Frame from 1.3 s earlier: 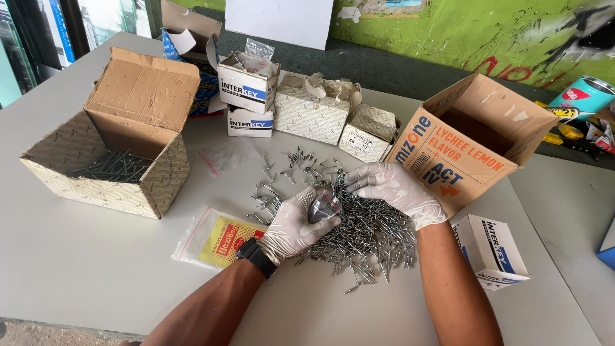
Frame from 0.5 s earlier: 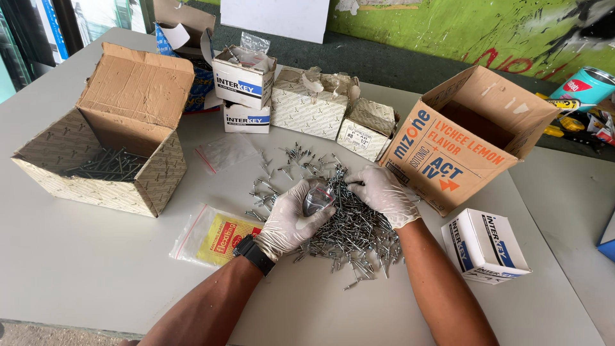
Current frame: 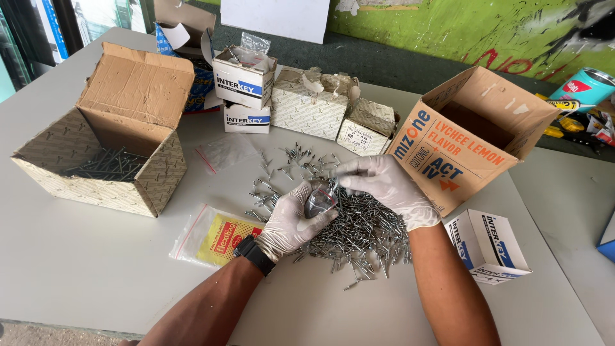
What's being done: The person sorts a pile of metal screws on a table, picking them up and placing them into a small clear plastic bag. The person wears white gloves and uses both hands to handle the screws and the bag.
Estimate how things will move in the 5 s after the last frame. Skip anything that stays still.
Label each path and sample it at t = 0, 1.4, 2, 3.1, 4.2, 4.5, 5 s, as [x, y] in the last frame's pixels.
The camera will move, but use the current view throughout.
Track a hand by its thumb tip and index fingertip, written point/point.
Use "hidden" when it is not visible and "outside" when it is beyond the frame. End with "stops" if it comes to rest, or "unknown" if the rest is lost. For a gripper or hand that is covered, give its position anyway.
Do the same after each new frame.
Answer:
right hand: [342, 182]/[333, 173] [380, 179]/[374, 174] [380, 176]/[377, 171] [402, 189]/[396, 180] [352, 182]/[347, 174] [395, 199]/[389, 193] [393, 202]/[389, 190]

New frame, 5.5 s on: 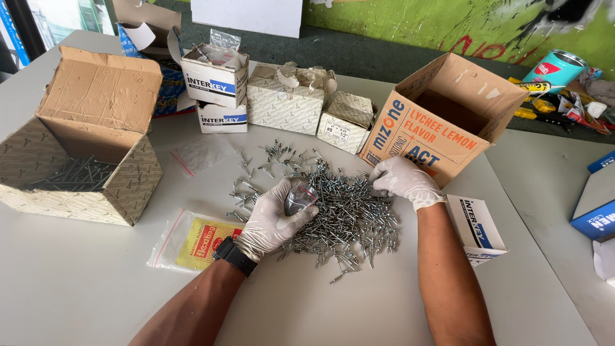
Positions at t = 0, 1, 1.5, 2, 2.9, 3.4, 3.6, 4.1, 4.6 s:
right hand: [375, 188]/[372, 181] [369, 193]/[367, 186] [350, 170]/[345, 171] [315, 179]/[306, 174] [383, 191]/[387, 187] [371, 195]/[366, 191] [363, 182]/[359, 180] [355, 187]/[352, 186] [378, 227]/[377, 222]

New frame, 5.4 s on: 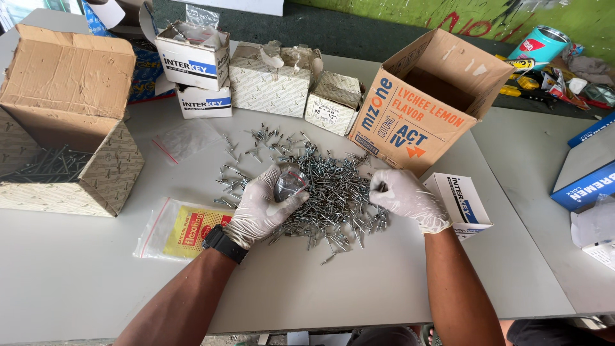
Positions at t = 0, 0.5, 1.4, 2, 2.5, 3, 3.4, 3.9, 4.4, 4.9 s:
small clear plastic bag: [289, 182] [290, 182] [291, 182] [291, 183] [291, 183] [292, 184] [292, 184] [280, 178] [280, 177] [279, 162]
thin silver rivet: hidden hidden hidden hidden hidden hidden [340, 186] [314, 136] outside hidden
left hand: [313, 196]/[303, 171] [313, 195]/[304, 171] [312, 197]/[302, 171] [314, 198]/[306, 175] [312, 197]/[304, 173] [311, 197]/[303, 174] [310, 198]/[302, 173] [300, 193]/[290, 172] [289, 188]/[287, 170] [291, 173]/[284, 151]
right hand: [370, 197]/[369, 193] [370, 204]/[365, 199] [370, 170]/[370, 165] [379, 194]/[373, 190] [380, 190]/[378, 188] [355, 182]/[341, 174] [354, 192]/[336, 174] [323, 139]/[315, 133] outside outside

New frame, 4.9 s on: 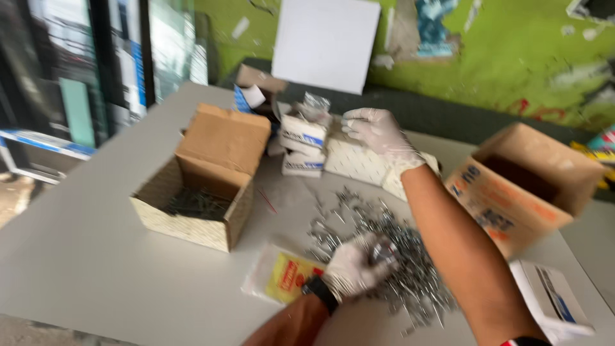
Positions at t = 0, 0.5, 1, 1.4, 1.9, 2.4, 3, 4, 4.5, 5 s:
small clear plastic bag: [384, 254] [384, 264] [371, 264] [369, 262] [378, 268] [378, 269] [379, 269] [388, 277] [381, 270] [380, 271]
left hand: [395, 265]/[389, 245] [411, 278]/[396, 256] [391, 267]/[382, 258] [391, 266]/[380, 252] [396, 278]/[384, 259] [399, 278]/[388, 261] [400, 279]/[391, 263] [409, 293]/[400, 270] [399, 281]/[389, 262] [399, 281]/[390, 262]
right hand: [345, 125]/[343, 115] [419, 310]/[413, 282] [442, 305]/[436, 294] [404, 315]/[400, 306] [404, 310]/[402, 304] [400, 312]/[400, 306] [402, 317]/[401, 312] [425, 300]/[426, 298] [393, 315]/[384, 307] [400, 311]/[392, 307]

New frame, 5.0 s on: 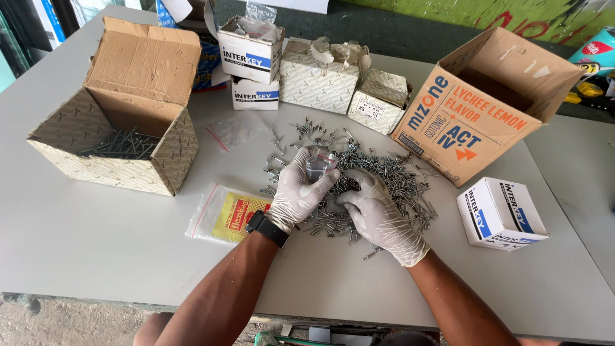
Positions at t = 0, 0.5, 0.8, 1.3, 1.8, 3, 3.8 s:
small clear plastic bag: [320, 165] [321, 166] [323, 166] [328, 169] [335, 178] stops
left hand: [341, 172]/[331, 155] [342, 174]/[333, 156] [343, 176]/[333, 156] [351, 180]/[339, 163] [355, 190]/[351, 168] stops
right hand: [344, 203]/[336, 200] [342, 207]/[341, 194] [334, 204]/[336, 193] [370, 180]/[370, 177] [375, 183]/[373, 171] [375, 212]/[375, 208] [363, 209]/[364, 206]

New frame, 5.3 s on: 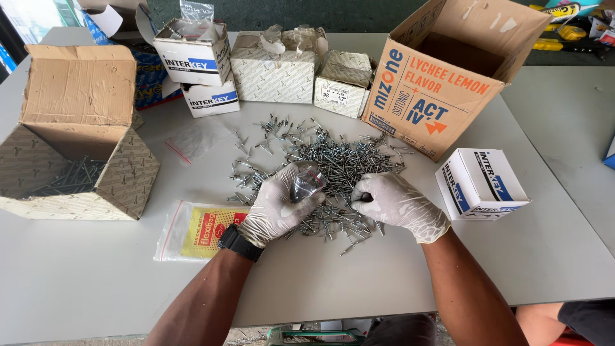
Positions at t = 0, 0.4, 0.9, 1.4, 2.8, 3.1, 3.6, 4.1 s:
small clear plastic bag: [307, 182] [307, 183] [307, 183] [308, 185] [288, 166] [292, 171] [292, 172] [297, 172]
left hand: [327, 196]/[321, 170] [327, 197]/[320, 170] [324, 199]/[318, 170] [326, 199]/[321, 171] [309, 176]/[291, 147] [314, 181]/[301, 150] [314, 182]/[303, 150] [321, 184]/[310, 153]
right hand: [356, 204]/[357, 202] [352, 202]/[350, 199] [354, 201]/[353, 196] [343, 163]/[340, 156] [344, 201]/[345, 196] [346, 198]/[346, 195] [342, 199]/[344, 194] [351, 180]/[353, 180]

